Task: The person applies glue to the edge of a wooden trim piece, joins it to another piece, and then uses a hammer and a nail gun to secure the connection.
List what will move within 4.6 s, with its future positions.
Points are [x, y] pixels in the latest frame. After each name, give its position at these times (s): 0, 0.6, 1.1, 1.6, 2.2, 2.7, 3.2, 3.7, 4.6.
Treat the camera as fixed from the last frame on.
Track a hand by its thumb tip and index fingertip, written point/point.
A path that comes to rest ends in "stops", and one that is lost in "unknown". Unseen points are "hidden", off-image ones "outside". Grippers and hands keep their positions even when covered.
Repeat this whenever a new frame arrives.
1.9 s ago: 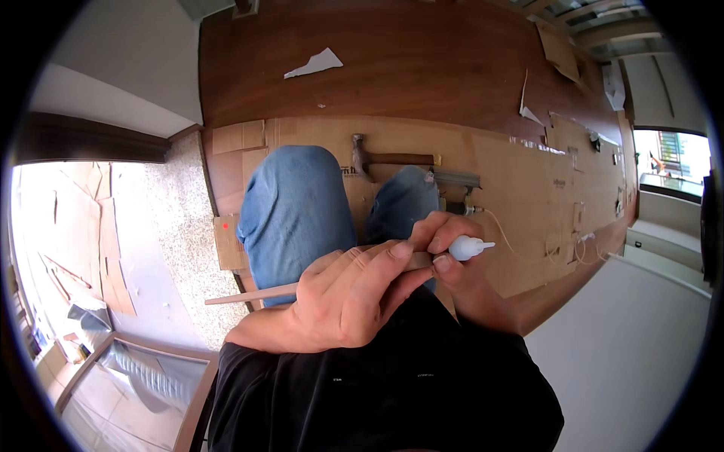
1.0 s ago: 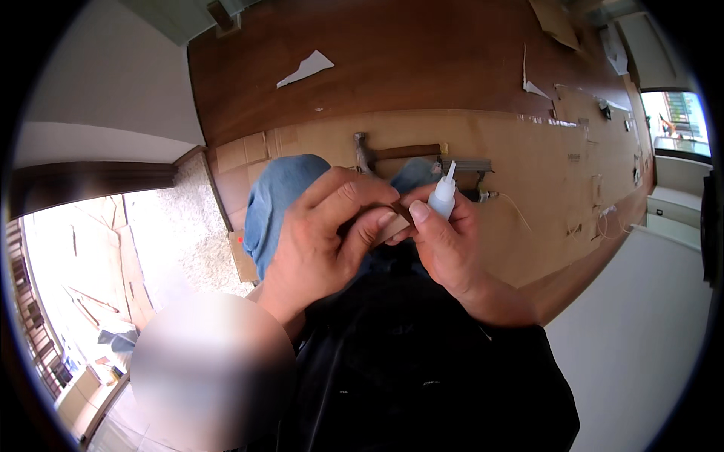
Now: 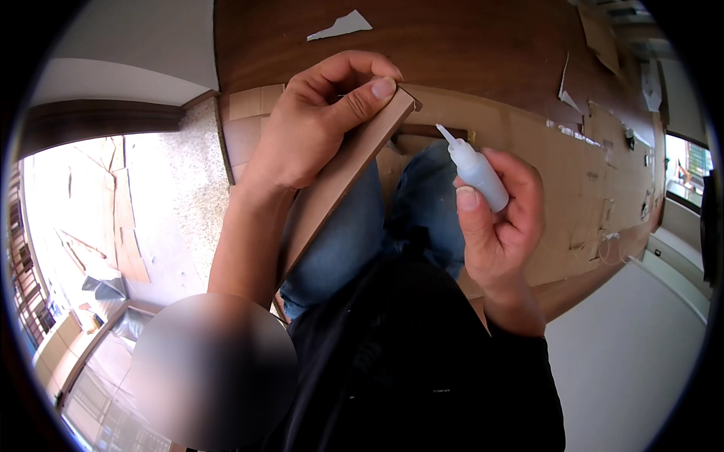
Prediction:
long wooden trim piece: [337, 181] [340, 171] [338, 175] [337, 178] [336, 178] [334, 177] [354, 184] [409, 162] [419, 167]
small white glue bottle: [478, 174] [485, 151] [480, 151] [479, 150] [479, 152] [497, 145] [470, 148] [471, 167] [477, 181]
right hand: [456, 198]/[486, 149] [462, 166]/[486, 124] [459, 160]/[483, 126] [457, 159]/[484, 123] [457, 160]/[484, 123] [479, 160]/[495, 128] [430, 143]/[431, 120] [425, 155]/[430, 140] [432, 169]/[436, 153]

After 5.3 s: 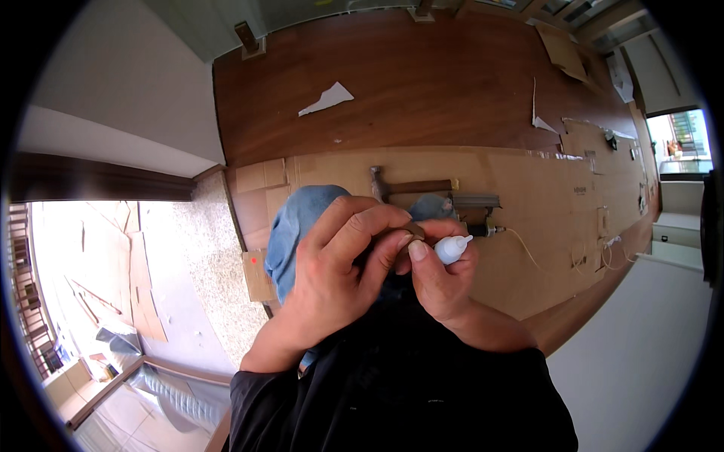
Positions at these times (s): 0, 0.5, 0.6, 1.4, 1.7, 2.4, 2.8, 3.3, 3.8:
long wooden trim piece: [411, 234] [415, 248] [416, 248] [386, 246] [382, 246] [400, 266] [414, 282] [410, 280] [402, 276]
small white glue bottle: [450, 249] [455, 263] [457, 263] [457, 267] [452, 269] [465, 257] [470, 254] [458, 257] [451, 261]
left hand: [399, 236]/[401, 215] [403, 253]/[406, 229] [405, 253]/[407, 229] [401, 258]/[393, 211] [397, 255]/[389, 221] [413, 287]/[410, 245] [422, 300]/[429, 259] [417, 302]/[429, 243] [391, 277]/[420, 244]
right hand: [414, 244]/[415, 232] [415, 261]/[417, 246] [417, 261]/[419, 245] [417, 264]/[421, 247] [413, 268]/[417, 252] [438, 266]/[432, 245] [448, 267]/[436, 242] [438, 271]/[422, 251] [424, 274]/[414, 254]

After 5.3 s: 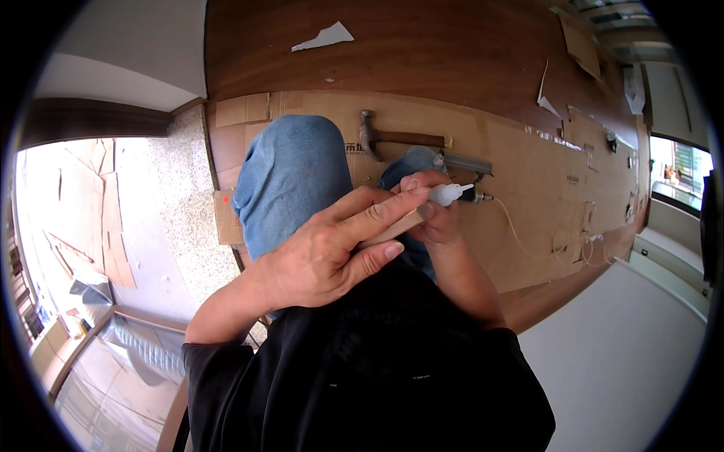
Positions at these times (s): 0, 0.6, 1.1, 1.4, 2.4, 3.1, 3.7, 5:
long wooden trim piece: [390, 231] [388, 230] [389, 231] [382, 232] [404, 211] [404, 212] [405, 209] [341, 234]
small white glue bottle: [446, 194] [443, 191] [440, 192] [445, 189] [478, 197] [477, 194] [490, 199] [446, 198]
left hand: [399, 253]/[422, 189] [401, 251]/[421, 199] [404, 253]/[423, 199] [400, 248]/[416, 197] [411, 224]/[426, 179] [409, 224]/[427, 182] [408, 222]/[429, 180] [397, 210]/[405, 164]
right hand: [426, 212]/[411, 181] [421, 208]/[404, 177] [418, 205]/[404, 172] [422, 199]/[408, 163] [482, 211]/[475, 177] [469, 209]/[470, 175] [498, 216]/[484, 181] [409, 194]/[417, 173]

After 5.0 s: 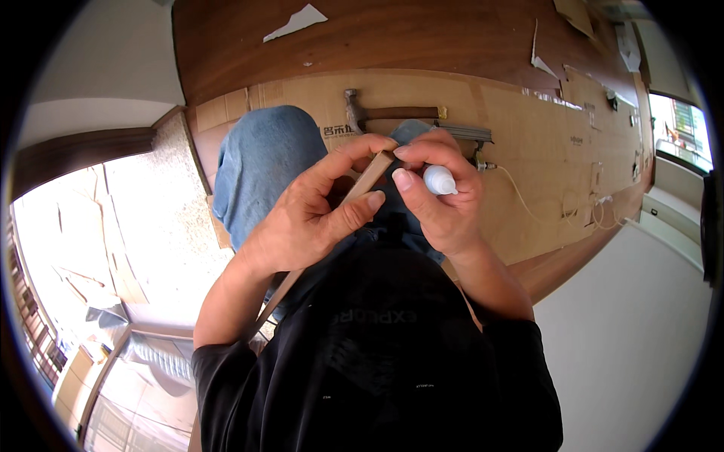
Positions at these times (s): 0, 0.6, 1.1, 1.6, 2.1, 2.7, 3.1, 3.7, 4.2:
long wooden trim piece: [322, 235] [315, 232] [312, 237] [306, 233] [305, 239] [302, 248] [301, 253] [303, 256] [299, 262]
small white glue bottle: [439, 180] [426, 176] [445, 165] [431, 166] [430, 165] [423, 163] [423, 164] [438, 166] [435, 174]
left hand: [383, 200]/[387, 145] [374, 196]/[378, 143] [348, 181]/[364, 127] [305, 177]/[340, 121] [319, 179]/[350, 119] [336, 186]/[358, 126] [339, 185]/[357, 125] [351, 195]/[368, 135] [364, 199]/[372, 149]
right hand: [396, 178]/[401, 154] [381, 173]/[386, 156] [400, 163]/[406, 143] [387, 164]/[387, 140] [383, 166]/[380, 144] [374, 164]/[376, 145] [373, 164]/[375, 145] [389, 164]/[394, 139] [407, 193]/[416, 160]

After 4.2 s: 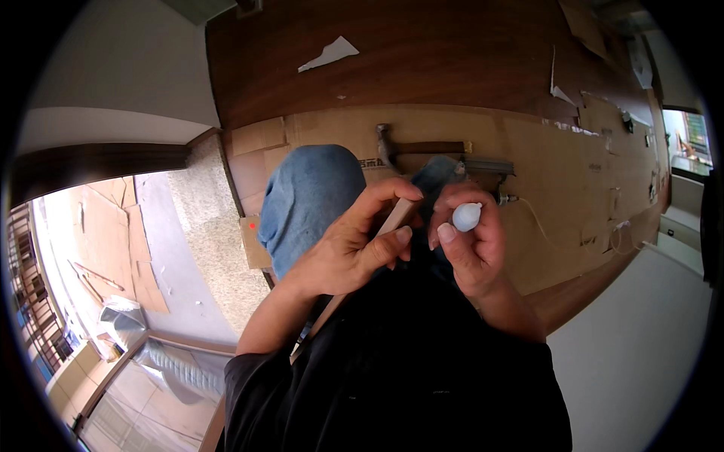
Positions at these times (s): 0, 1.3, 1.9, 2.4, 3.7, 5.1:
long wooden trim piece: [345, 288] [405, 224] [427, 237] [386, 294] [368, 275] [372, 233]
small white glue bottle: [466, 216] [472, 233] [452, 268] [460, 275] [444, 255] [430, 228]
left hand: [405, 236]/[413, 192] [400, 245]/[392, 172] [420, 268]/[410, 181] [399, 233]/[402, 158] [413, 246]/[390, 152] [369, 195]/[384, 122]
right hand: [442, 232]/[450, 203] [444, 239]/[455, 223] [402, 285]/[412, 243] [416, 295]/[421, 256] [392, 276]/[420, 252] [377, 226]/[411, 220]

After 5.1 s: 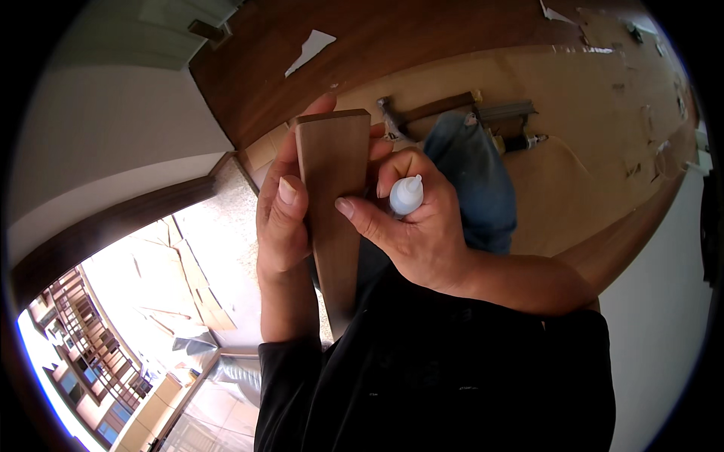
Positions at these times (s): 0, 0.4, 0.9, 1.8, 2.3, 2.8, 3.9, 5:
long wooden trim piece: [335, 217] [335, 218] [341, 215] [343, 216] [338, 215] [331, 217] [356, 230] [374, 254]
small white glue bottle: [406, 195] [405, 195] [407, 187] [389, 179] [386, 180] [398, 191] [452, 199] [481, 187]
left hand: [286, 186]/[328, 103] [276, 191]/[329, 107] [307, 210]/[321, 101] [322, 196]/[290, 93] [302, 198]/[286, 90] [238, 156]/[332, 100] [218, 160]/[284, 96] [195, 199]/[183, 173]
right hand: [345, 208]/[382, 192] [346, 205]/[382, 190] [348, 199]/[384, 188] [340, 191]/[378, 181] [334, 195]/[373, 185] [335, 204]/[376, 188] [382, 210]/[422, 196] [427, 189]/[460, 177]

